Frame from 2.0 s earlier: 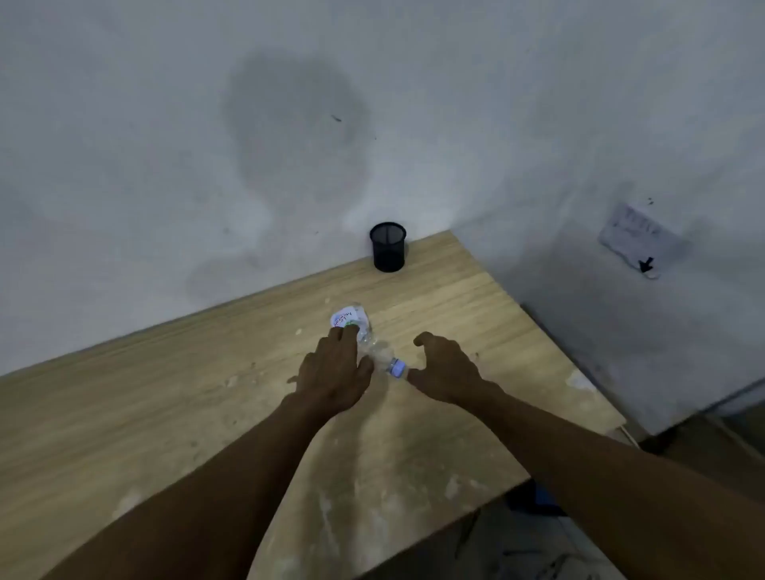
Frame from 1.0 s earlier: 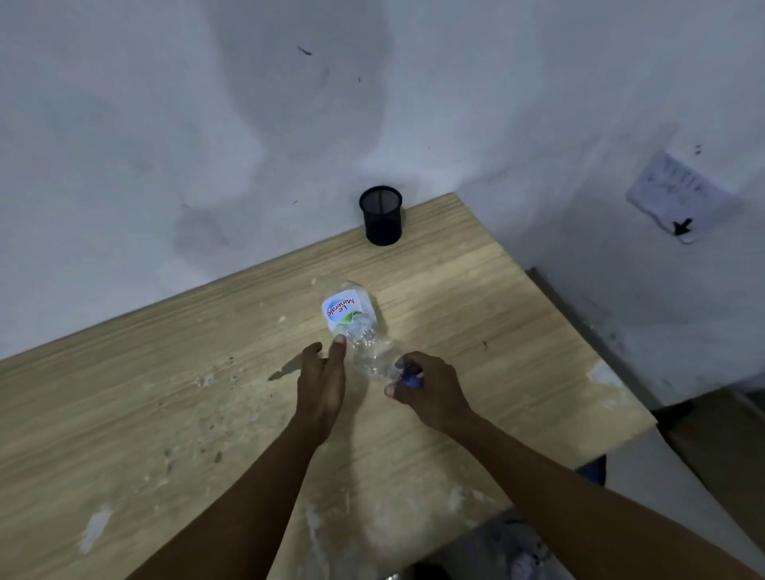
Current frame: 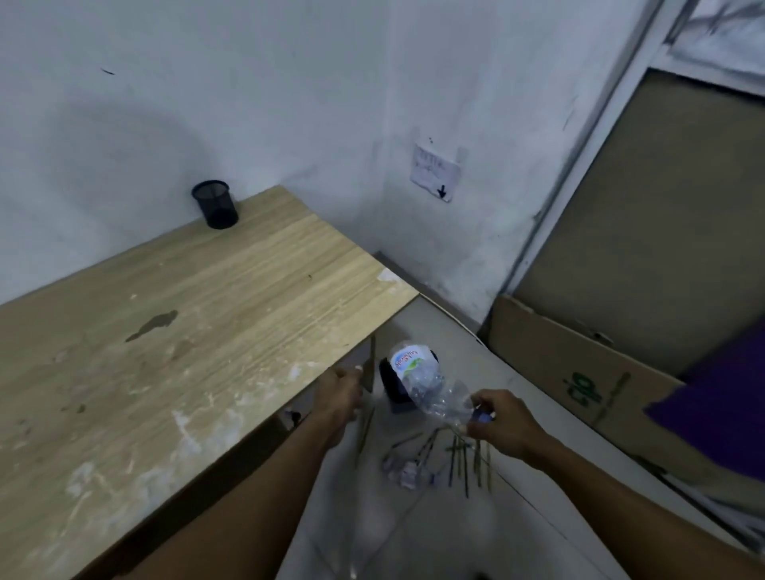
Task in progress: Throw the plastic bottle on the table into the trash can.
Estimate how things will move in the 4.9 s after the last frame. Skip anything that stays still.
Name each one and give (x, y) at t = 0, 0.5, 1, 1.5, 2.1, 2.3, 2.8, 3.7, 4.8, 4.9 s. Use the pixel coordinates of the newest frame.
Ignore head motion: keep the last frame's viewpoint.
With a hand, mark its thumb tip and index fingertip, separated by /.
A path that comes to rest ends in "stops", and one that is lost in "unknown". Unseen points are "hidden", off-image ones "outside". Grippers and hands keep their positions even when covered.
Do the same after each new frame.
clear plastic bottle with white and green label: (430, 385) (498, 361) (478, 363) (440, 374) (422, 385) (419, 385) hidden hidden hidden hidden
crumpled clear bottle with pink and white label: (406, 471) (406, 471) (406, 471) (406, 471) (406, 471) (406, 471) (406, 471) (408, 474) (433, 392) (428, 392)
blue trash can swing lid: (397, 383) (397, 383) (397, 383) (417, 361) (411, 356) (411, 356) (411, 361) (416, 377) (410, 366) (410, 364)
left hand: (358, 365)/(360, 382) (424, 359)/(430, 365) (431, 366)/(417, 367) (410, 375)/(404, 369) (401, 375)/(392, 356) (400, 374)/(392, 356) (400, 374)/(391, 359) (384, 401)/(369, 389) (400, 383)/(391, 365) (400, 382)/(392, 367)
right hand: (458, 431)/(465, 412) (507, 395)/(515, 377) (490, 378)/(489, 371) (447, 380)/(446, 379) (415, 383)/(422, 381) (411, 384)/(419, 381) (414, 390)/(417, 388) (412, 482)/(413, 460) (440, 391)/(442, 380) (437, 390)/(437, 380)

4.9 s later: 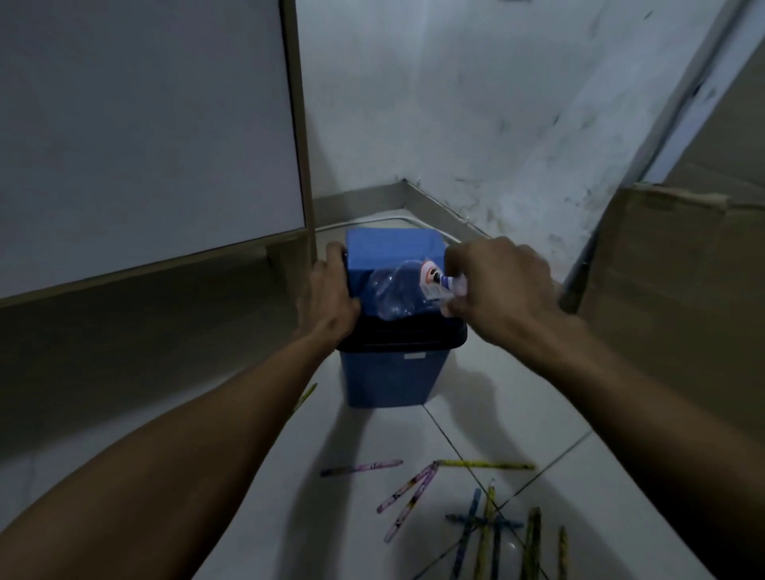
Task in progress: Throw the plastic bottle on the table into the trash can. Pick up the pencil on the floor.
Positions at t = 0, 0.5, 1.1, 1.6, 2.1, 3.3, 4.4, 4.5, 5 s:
crumpled clear bottle with pink and white label: (414, 288) (393, 291) (381, 305) (386, 318) hidden hidden hidden hidden hidden
blue trash can swing lid: (392, 255) (395, 247) (394, 248) (392, 263) (397, 287) (393, 293) stops
bunch of blue, pink and yellow pencils: (257, 437) (257, 437) (257, 437) (257, 437) (257, 437) (254, 440) (293, 427) (325, 435) (380, 458)
bunch of mostly yellow pencils: (305, 397) (305, 397) (305, 397) (305, 397) (305, 397) (305, 397) (293, 460) (334, 465) (455, 483)
left hand: (359, 297)/(346, 252) (362, 299)/(345, 252) (359, 319)/(347, 248) (360, 315)/(343, 248) (370, 266)/(355, 243) (267, 405)/(261, 415) (312, 420)/(307, 429) (339, 435)/(334, 445) (378, 459)/(376, 456)
right hand: (444, 302)/(449, 275) (438, 304)/(426, 298) (389, 327)/(382, 314) (422, 304)/(430, 298) (433, 315)/(443, 286) (313, 430)/(321, 422) (350, 417)/(351, 426) (381, 424)/(383, 434) (437, 466)/(454, 469)

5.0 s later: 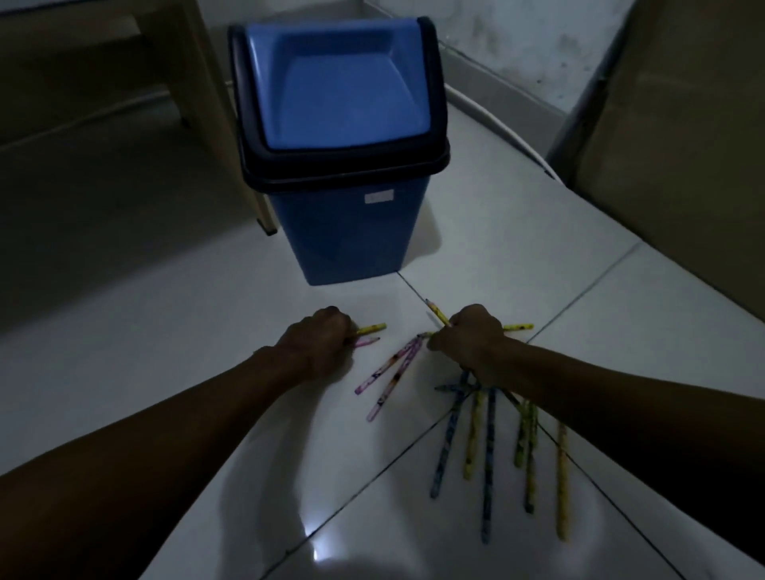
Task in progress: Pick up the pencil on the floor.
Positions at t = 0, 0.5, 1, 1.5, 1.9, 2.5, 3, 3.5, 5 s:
bunch of blue, pink and yellow pencils: (353, 337) (382, 334) (366, 333) (303, 335) (352, 337) (381, 347) (451, 378) (440, 347) (446, 385)
bunch of mostly yellow pencils: (460, 337) (485, 341) (449, 351) (411, 346) (470, 306) (464, 314) (555, 324) (570, 356) (567, 339)
left hand: (352, 339)/(350, 337) (404, 344)/(380, 342) (372, 325)/(363, 335) (322, 312)/(330, 328) (371, 314)/(368, 330) (403, 332)/(391, 346) (460, 393)/(448, 384) (457, 362)/(445, 356) (460, 377)/(447, 387)
right hand: (423, 339)/(442, 340) (446, 335)/(462, 335) (414, 349)/(432, 343) (394, 331)/(398, 348) (436, 320)/(460, 319) (450, 309)/(454, 312) (532, 293)/(540, 303) (518, 320)/(532, 334) (538, 315)/(539, 328)

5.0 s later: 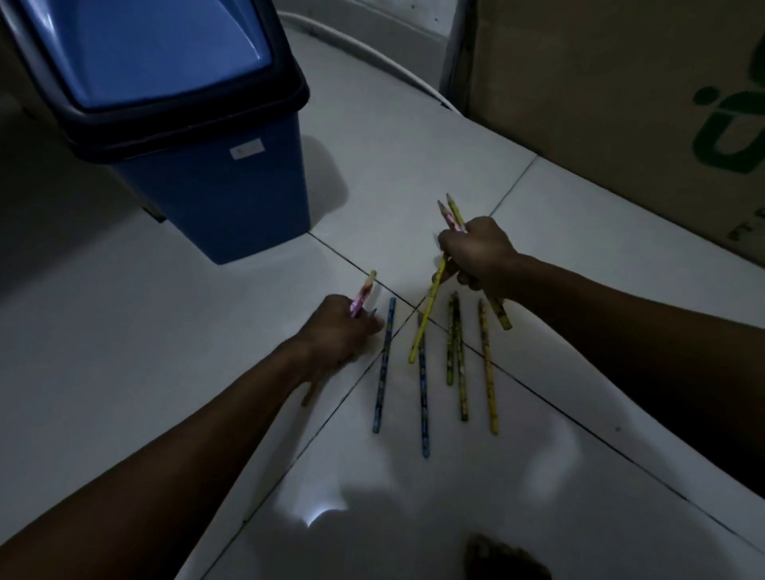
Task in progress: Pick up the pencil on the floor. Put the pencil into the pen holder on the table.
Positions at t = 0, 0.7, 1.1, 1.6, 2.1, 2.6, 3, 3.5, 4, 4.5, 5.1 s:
bunch of blue, pink and yellow pencils: (349, 323) (370, 321) (409, 335) (401, 332) (359, 320) (357, 310) (345, 296) (342, 191) outside hidden hidden
bunch of mostly yellow pencils: (469, 257) (525, 350) (524, 359) (522, 352) (475, 346) (465, 343) (452, 307) (431, 217) outside hidden hidden
left hand: (382, 317)/(371, 329) (380, 303)/(374, 319) (429, 335)/(400, 333) (410, 311)/(395, 323) (378, 284)/(370, 303) (386, 279)/(384, 296) (377, 252)/(378, 269) (387, 163)/(383, 171) outside unknown
right hand: (443, 241)/(447, 254) (476, 317)/(504, 324) (489, 329)/(509, 332) (486, 316)/(497, 327) (434, 335)/(474, 329) (446, 336)/(457, 329) (431, 288)/(426, 290) (407, 170)/(411, 175) outside unknown

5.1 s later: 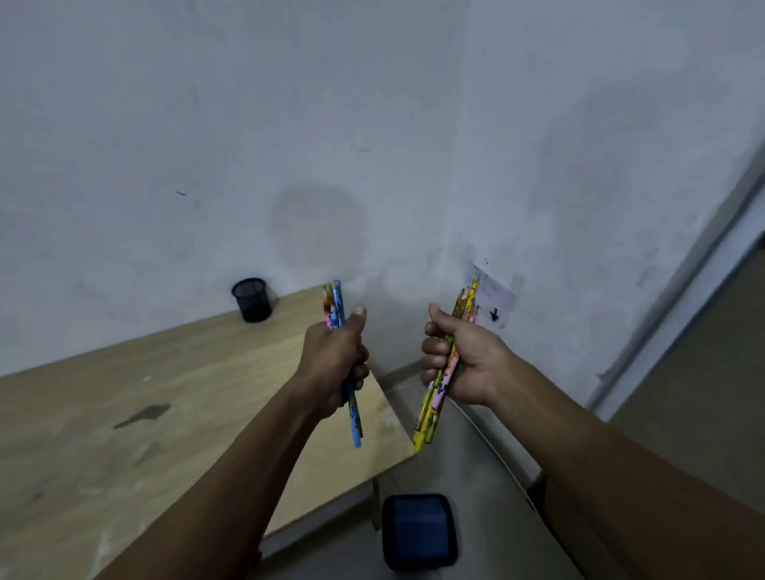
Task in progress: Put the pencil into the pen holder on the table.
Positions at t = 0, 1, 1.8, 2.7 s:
bunch of blue, pink and yellow pencils: (343, 359) (200, 251) (235, 273) (233, 273)
bunch of mostly yellow pencils: (446, 362) (276, 244) (263, 265) (252, 273)
left hand: (363, 307)/(350, 339) (204, 235)/(214, 249) (243, 266)/(240, 266) (230, 268)/(237, 272)
right hand: (425, 304)/(435, 333) (268, 228)/(264, 238) (248, 263)/(251, 261) (255, 254)/(258, 257)

